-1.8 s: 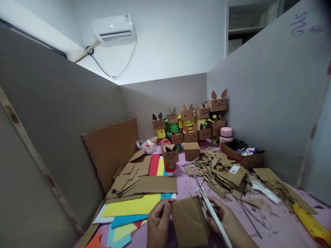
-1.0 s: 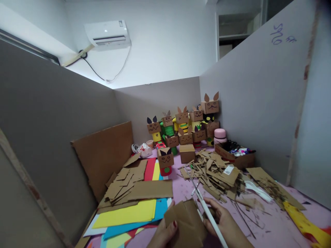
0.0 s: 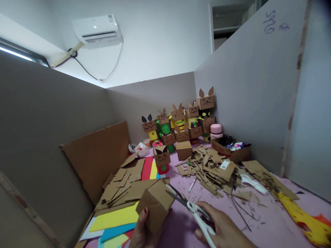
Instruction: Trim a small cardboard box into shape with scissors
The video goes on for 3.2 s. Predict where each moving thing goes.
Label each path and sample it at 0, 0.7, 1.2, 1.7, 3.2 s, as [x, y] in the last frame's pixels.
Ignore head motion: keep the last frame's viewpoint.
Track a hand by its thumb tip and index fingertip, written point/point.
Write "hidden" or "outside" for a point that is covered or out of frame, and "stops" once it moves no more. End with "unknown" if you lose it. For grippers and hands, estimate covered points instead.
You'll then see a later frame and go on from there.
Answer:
small cardboard box: [155, 205] [159, 210] stops
left hand: [146, 206]/[150, 195] [153, 210]/[160, 196] stops
right hand: [202, 236]/[192, 212] [199, 235]/[193, 211] [198, 235]/[193, 214] [199, 234]/[193, 216] [201, 229]/[196, 219]

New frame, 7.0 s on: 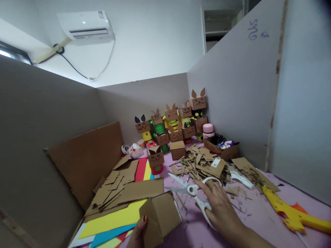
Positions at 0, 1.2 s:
large white-handled scissors: [192, 191] [186, 205]
left hand: [149, 217]/[154, 211] [144, 225]/[149, 213]
right hand: [210, 207]/[195, 183] [195, 226]/[186, 200]

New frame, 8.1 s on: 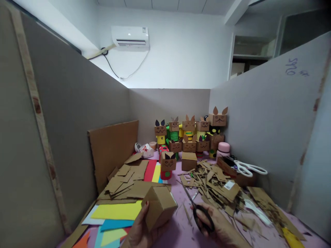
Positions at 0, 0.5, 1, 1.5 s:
small cardboard box: [159, 207] [158, 209] [162, 214] [162, 214]
left hand: [153, 202]/[158, 200] [158, 210]/[152, 201] [159, 217]/[157, 204] [159, 217]/[157, 207]

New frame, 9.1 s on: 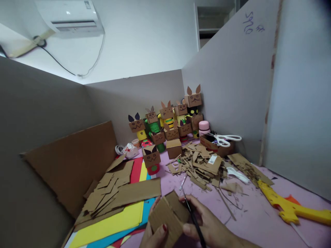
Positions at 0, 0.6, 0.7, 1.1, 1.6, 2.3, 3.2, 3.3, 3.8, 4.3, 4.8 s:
small cardboard box: [169, 218] [157, 212] [157, 212] [157, 212] [156, 212] [157, 212] [158, 212] [157, 211] [156, 211] [171, 218] [155, 210]
black-handled scissors: [191, 213] [184, 221] [184, 221] [185, 222] [186, 222] [187, 223] [186, 221] [186, 221] [192, 209] [194, 206] [200, 191]
left hand: [158, 219]/[159, 199] [153, 215]/[150, 197] [155, 216]/[151, 197] [154, 217]/[155, 198] [153, 216]/[154, 198] [154, 215]/[151, 199] [153, 215]/[150, 198] [153, 215]/[149, 198] [154, 216]/[146, 197] [175, 234]/[156, 197] [156, 215]/[145, 195]
right hand: [185, 226]/[180, 201] outside/[179, 226] outside/[181, 227] outside/[186, 235] [183, 247]/[187, 237] [182, 247]/[189, 242] [186, 244]/[188, 234] [184, 245]/[189, 237] [182, 219]/[182, 212] [185, 226]/[184, 208] [191, 203]/[192, 194]

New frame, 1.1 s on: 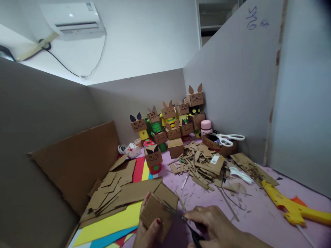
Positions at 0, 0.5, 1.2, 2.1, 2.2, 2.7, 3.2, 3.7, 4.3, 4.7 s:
small cardboard box: [159, 211] [158, 211] [159, 211] [160, 211] [159, 211] [158, 211] [173, 218] [157, 209] stops
black-handled scissors: [187, 221] [188, 222] [189, 223] [188, 221] [188, 221] [194, 208] [196, 206] [202, 191] [186, 220] [188, 220]
left hand: [156, 216]/[157, 197] [155, 215]/[156, 197] [156, 214]/[153, 198] [155, 214]/[152, 197] [155, 214]/[152, 197] [156, 215]/[148, 196] [177, 233]/[158, 196] [158, 215]/[148, 194] [156, 215]/[149, 198] [157, 215]/[151, 199]
right hand: outside/[188, 235] [185, 247]/[189, 237] [184, 247]/[191, 241] [188, 243]/[190, 234] [186, 244]/[191, 237] [183, 218]/[184, 211] [186, 226]/[185, 207] [193, 203]/[194, 193] outside/[184, 228] [188, 246]/[190, 234]

